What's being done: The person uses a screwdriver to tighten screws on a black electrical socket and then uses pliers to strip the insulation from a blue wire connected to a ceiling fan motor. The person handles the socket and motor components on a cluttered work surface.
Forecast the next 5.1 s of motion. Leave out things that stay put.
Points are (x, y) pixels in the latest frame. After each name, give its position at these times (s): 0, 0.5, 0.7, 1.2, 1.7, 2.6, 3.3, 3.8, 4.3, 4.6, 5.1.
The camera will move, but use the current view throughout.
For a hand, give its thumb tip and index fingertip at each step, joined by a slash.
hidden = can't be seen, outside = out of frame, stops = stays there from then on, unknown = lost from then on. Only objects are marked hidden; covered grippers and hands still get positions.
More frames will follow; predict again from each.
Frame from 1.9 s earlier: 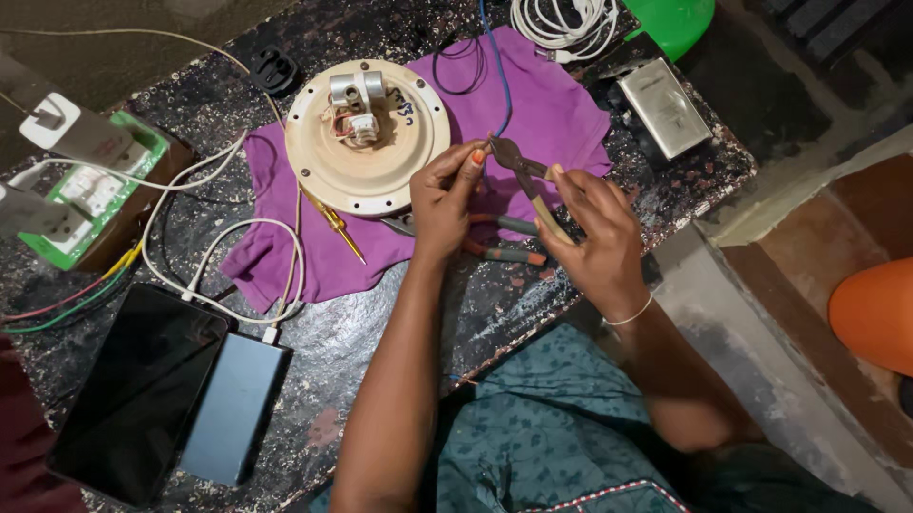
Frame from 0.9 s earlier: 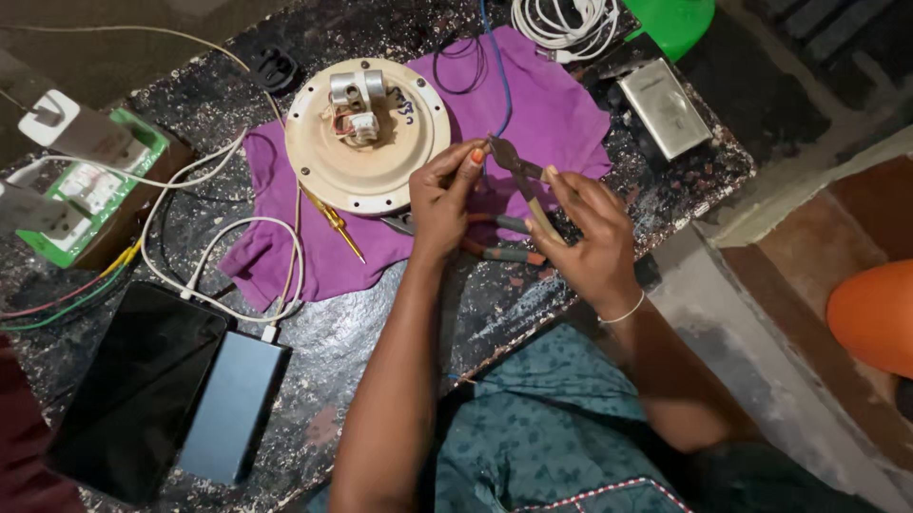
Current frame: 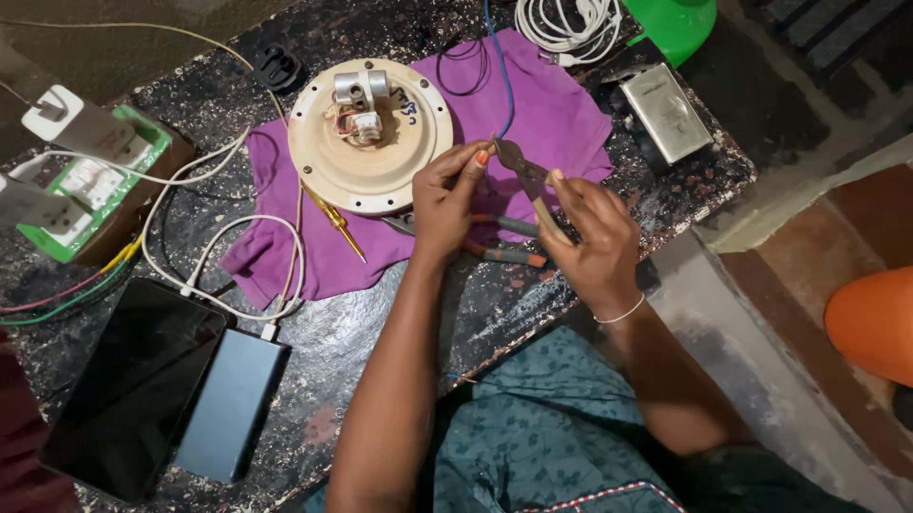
wire cutters with beige handles: (532, 181) (534, 184) (540, 179) (534, 179) (540, 173) (537, 182) (551, 163) (612, 173) stops
blue insulated wire: (486, 147) (492, 147) (492, 149) (493, 149) (496, 149) (494, 157) (500, 156) (513, 173) (525, 174) (514, 162) (406, 284)
left hand: (484, 157)/(489, 144) (489, 158)/(498, 147) (487, 158)/(496, 146) (490, 161)/(498, 148) (491, 158)/(499, 145) (495, 166)/(499, 149) (497, 167)/(502, 149) (512, 180)/(521, 172) (522, 187)/(526, 181) (507, 174)/(508, 163) (515, 179)/(516, 166)
right hand: (543, 217)/(554, 169) (533, 226)/(549, 172) (540, 220)/(558, 163) (538, 220)/(557, 168) (545, 210)/(565, 162) (548, 211)/(557, 164) (540, 209)/(575, 152) (526, 177)/(514, 155) (540, 168)/(532, 167) (541, 165)/(531, 154) (530, 171)/(524, 162)

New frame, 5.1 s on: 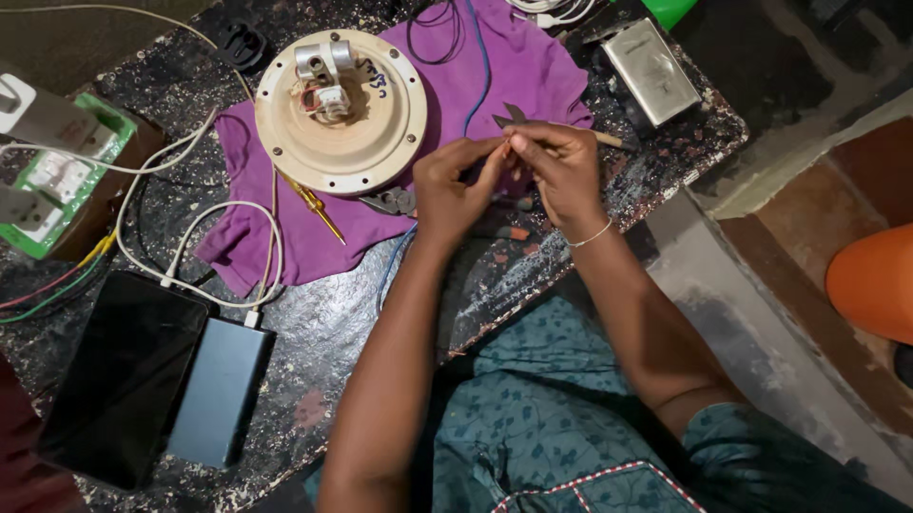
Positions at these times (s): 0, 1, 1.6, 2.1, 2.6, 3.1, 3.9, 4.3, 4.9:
wire cutters with beige handles: (603, 138) (603, 138) (566, 141) (537, 143) (537, 148) (555, 133) (531, 137) stops
blue insulated wire: (392, 264) (391, 268) (394, 268) (384, 269) (484, 135) (474, 130) (396, 258) stops
left hand: (501, 150)/(501, 136) (492, 148)/(498, 144) (498, 151)/(500, 147) (483, 144)/(485, 128) (481, 144)/(485, 136) (472, 137)/(475, 127) (477, 137)/(476, 121) stops
right hand: (517, 141)/(511, 132) (520, 143)/(512, 133) (516, 147)/(513, 138) (541, 176)/(575, 112) (557, 216)/(575, 147) (574, 161)/(573, 95) (531, 169)/(543, 112) (531, 172)/(539, 114) (530, 170)/(538, 117)

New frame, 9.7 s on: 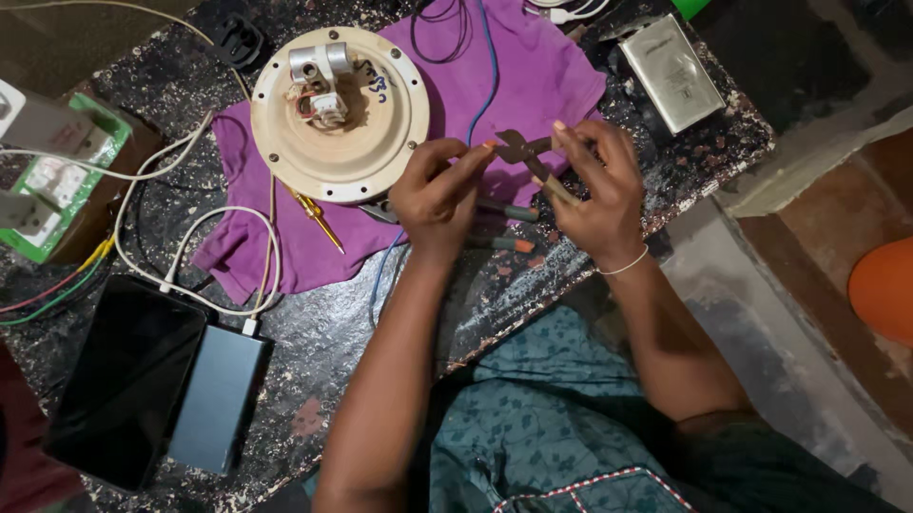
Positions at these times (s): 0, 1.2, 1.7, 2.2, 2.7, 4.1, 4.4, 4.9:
wire cutters with beige handles: (536, 157) (538, 156) (521, 178) (541, 177) (547, 166) outside stops
pliers with orange and grey handles: (476, 222) (476, 222) (476, 222) (476, 222) (476, 222) (434, 278) (447, 230) (310, 144)
blue insulated wire: (381, 268) (380, 263) (379, 263) (376, 260) (383, 272) (190, 235) (144, 367) (110, 207)
left hand: (482, 159)/(483, 142) (471, 163)/(477, 143) (466, 163)/(474, 139) (472, 157)/(473, 137) (466, 147)/(467, 132) (197, 239)/(177, 214) (261, 279)/(245, 252) (303, 236)/(301, 209)
right hand: (537, 175)/(554, 118) (532, 179)/(548, 125) (532, 176)/(544, 130) (546, 174)/(545, 132) (538, 170)/(565, 110) (505, 264)/(487, 248) (486, 234)/(481, 194) (335, 193)/(330, 167)

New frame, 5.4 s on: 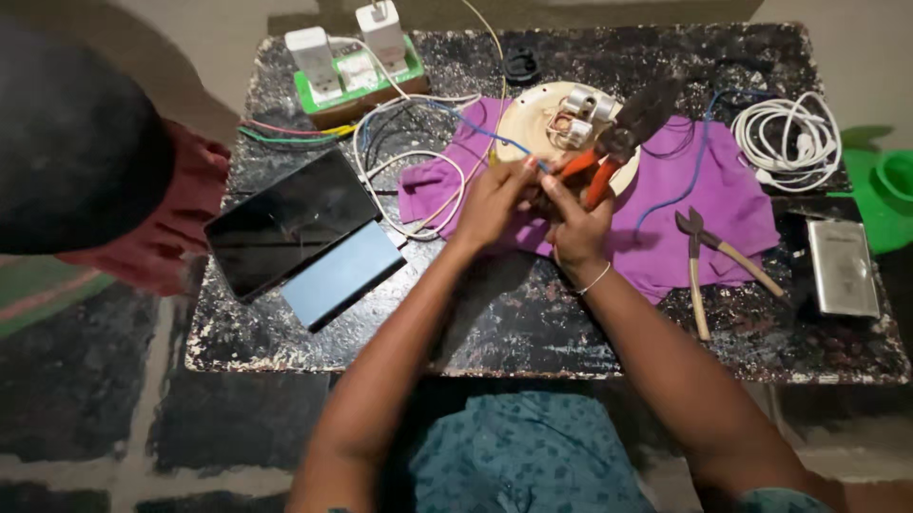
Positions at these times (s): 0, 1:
pliers with orange and grey handles: (613, 145) (523, 173)
blue insulated wire: (478, 128) (392, 67)
left hand: (533, 163)/(543, 171) (442, 124)/(446, 119)
right hand: (549, 180)/(562, 164) (527, 237)/(516, 214)

